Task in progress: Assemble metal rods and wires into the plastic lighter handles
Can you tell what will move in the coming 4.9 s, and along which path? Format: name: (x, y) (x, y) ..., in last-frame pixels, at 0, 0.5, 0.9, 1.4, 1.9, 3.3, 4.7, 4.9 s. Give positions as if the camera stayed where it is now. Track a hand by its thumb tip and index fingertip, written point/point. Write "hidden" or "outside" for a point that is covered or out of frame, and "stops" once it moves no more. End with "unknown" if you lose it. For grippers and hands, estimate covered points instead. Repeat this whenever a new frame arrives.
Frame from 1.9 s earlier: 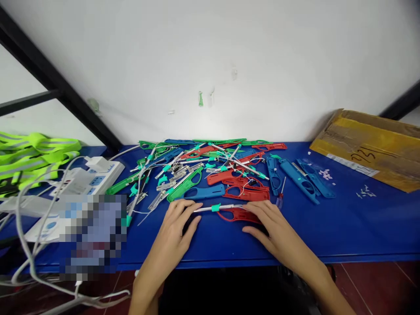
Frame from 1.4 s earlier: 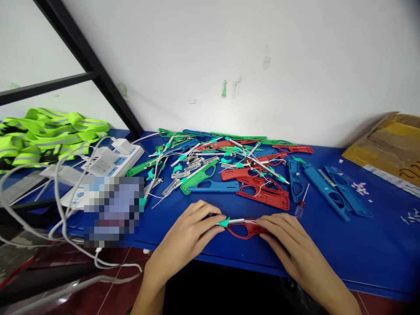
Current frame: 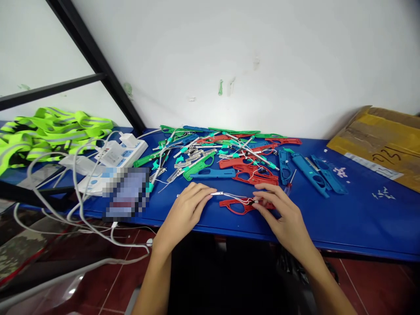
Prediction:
metal rod with green collar and white wires: (207, 193) (212, 196) (212, 194) (210, 197) (209, 198) (212, 199) stops
left hand: (210, 196)/(219, 192) (214, 201)/(224, 192) (213, 199)/(224, 192) (215, 200)/(222, 198) (217, 200)/(221, 200) (217, 201)/(225, 199) (214, 204)/(233, 196) (221, 203)/(235, 197)
right hand: (257, 202)/(252, 197) (254, 206)/(251, 205) (256, 211)/(252, 207) (253, 209)/(247, 205) (256, 214)/(248, 206) (257, 212)/(249, 206) (256, 208)/(246, 205) (256, 204)/(249, 203)

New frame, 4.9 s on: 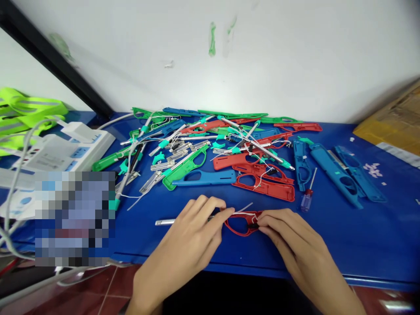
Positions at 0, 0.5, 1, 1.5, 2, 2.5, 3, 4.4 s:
red plastic lighter handle shell: (256, 220) (257, 222) (255, 224) (264, 233) (264, 233) (267, 237) (257, 224) (261, 219)
metal rod with green collar and white wires: (206, 220) (209, 222) (205, 222) (205, 224) (204, 224) (205, 234) (208, 226) (215, 211)
small green plastic trigger: (306, 140) (306, 140) (306, 140) (306, 140) (307, 138) (257, 239) (232, 225) (243, 243)
left hand: (216, 223)/(235, 212) (220, 224)/(239, 216) (227, 220)/(230, 224) (228, 221)/(232, 217) (232, 227)/(233, 222) (250, 267)/(258, 244) (223, 232)/(247, 220) (230, 236)/(254, 229)
right hand: (267, 228)/(256, 224) (265, 230)/(254, 227) (264, 232)/(252, 229) (289, 205)/(280, 191) (300, 137)/(301, 133) (270, 234)/(267, 238) (263, 237)/(254, 222) (277, 236)/(265, 228)

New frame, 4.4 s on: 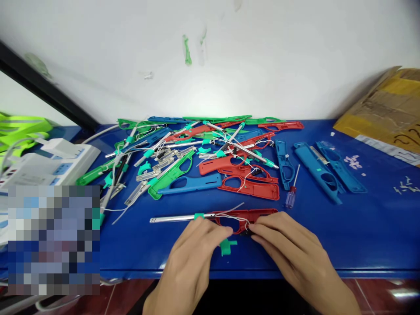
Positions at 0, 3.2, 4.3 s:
small green plastic trigger: (227, 247) hidden (219, 227)
left hand: (214, 241)/(235, 232) (233, 263)/(230, 251) (219, 236)/(215, 238)

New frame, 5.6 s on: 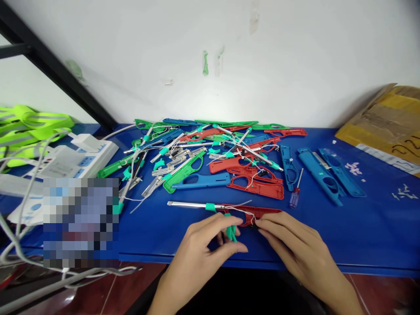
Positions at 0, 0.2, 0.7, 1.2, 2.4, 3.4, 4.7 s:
small green plastic trigger: (230, 231) (233, 226) (238, 228) (243, 230) (249, 228) (248, 220) (245, 216)
left hand: (245, 243)/(246, 225) (239, 235)/(246, 213) (243, 237)/(242, 222) (244, 240)/(247, 225) (250, 234)/(253, 221) (238, 217)/(247, 217) (233, 212)/(241, 214)
right hand: (268, 232)/(256, 225) (268, 232)/(256, 224) (268, 233)/(255, 225) (269, 234)/(253, 230) (271, 236)/(256, 231) (264, 227)/(254, 224) (268, 224)/(258, 220)

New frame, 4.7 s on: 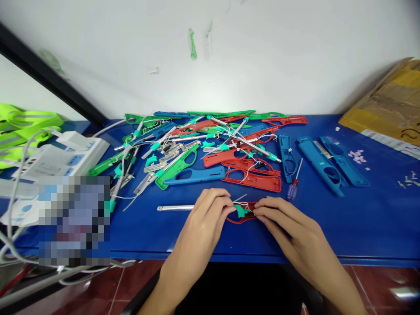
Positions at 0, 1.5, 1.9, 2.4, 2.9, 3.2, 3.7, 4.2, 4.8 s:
metal rod with green collar and white wires: (205, 207) (204, 208) (203, 213) (202, 216) (201, 219) (201, 221) (202, 220) (203, 217) (204, 217)
small green plastic trigger: (240, 210) (239, 211) (240, 213) (240, 215) (241, 216) stops
left hand: (227, 207)/(235, 209) (238, 218)/(240, 205) (240, 220)/(242, 208) (240, 221)/(245, 210) (240, 223)/(246, 212) (241, 225)/(247, 214) (242, 226)/(247, 219) (241, 221)/(249, 209) (239, 220)/(250, 213)
right hand: (264, 218)/(253, 215) (258, 213)/(249, 214) (257, 215)/(250, 216) (254, 217)/(245, 214) (256, 219)/(243, 214) (255, 216)/(250, 221) stops

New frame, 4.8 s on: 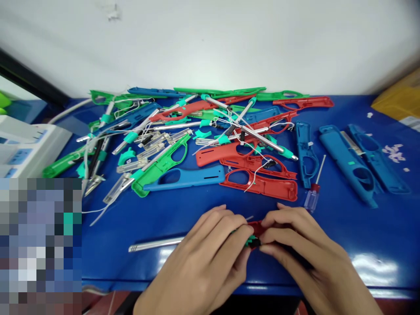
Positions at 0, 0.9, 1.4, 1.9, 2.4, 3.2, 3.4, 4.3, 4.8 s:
small green plastic trigger: (249, 239) (247, 237) (245, 235) (240, 236) (242, 235) (243, 237) stops
left hand: (243, 245)/(257, 235) (241, 246)/(248, 232) (230, 231)/(243, 232) (225, 233)/(234, 229) (223, 226)/(229, 232) (224, 228)/(234, 232) (225, 228)/(234, 232) (227, 232)/(238, 240) (228, 233)/(235, 239)
right hand: (266, 240)/(260, 246) (267, 240)/(262, 243) (268, 241)/(260, 242) (274, 241)/(244, 237) (270, 240)/(246, 236) (269, 243)/(249, 239) (269, 242)/(248, 238) (264, 241)/(258, 235) (264, 238)/(257, 231)

